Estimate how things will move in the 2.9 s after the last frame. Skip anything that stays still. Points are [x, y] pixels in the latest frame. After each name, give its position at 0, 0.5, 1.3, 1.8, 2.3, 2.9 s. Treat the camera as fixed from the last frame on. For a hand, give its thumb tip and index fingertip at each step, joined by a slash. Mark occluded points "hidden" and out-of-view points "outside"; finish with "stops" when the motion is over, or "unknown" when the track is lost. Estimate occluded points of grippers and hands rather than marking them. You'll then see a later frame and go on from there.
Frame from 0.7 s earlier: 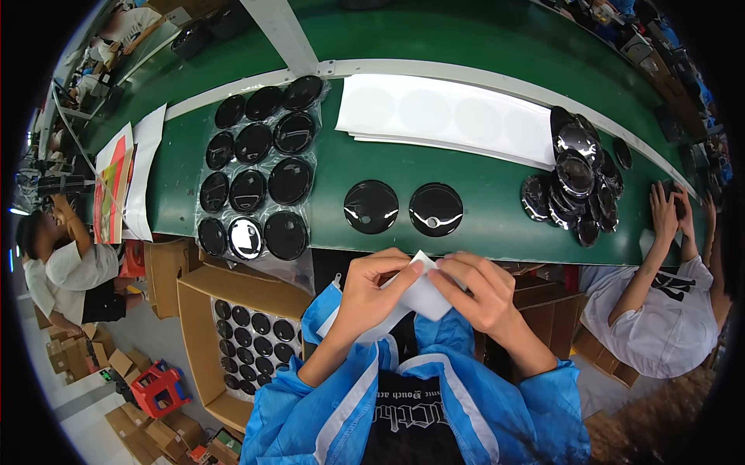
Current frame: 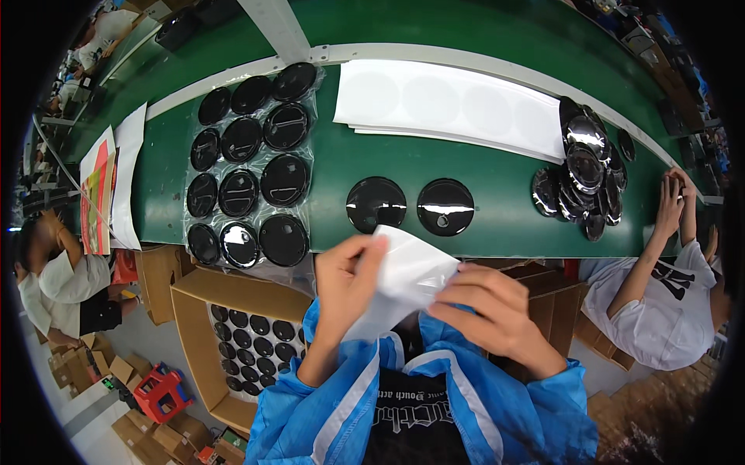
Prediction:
white backing sheet: [402, 277] [415, 300] [417, 299] [438, 258] [389, 314] [374, 286]
clear round protective film: [433, 277] [444, 205] stops
left hand: [387, 248]/[392, 251] [407, 276]/[404, 269] [408, 275]/[405, 269] [408, 274]/[406, 273] [396, 319]/[400, 306] [348, 268]/[347, 267]
right hand: [445, 303]/[440, 292] [467, 196]/[468, 193] [464, 192]/[464, 189] [466, 258]/[476, 206] [411, 319]/[402, 300] [425, 302]/[418, 289]

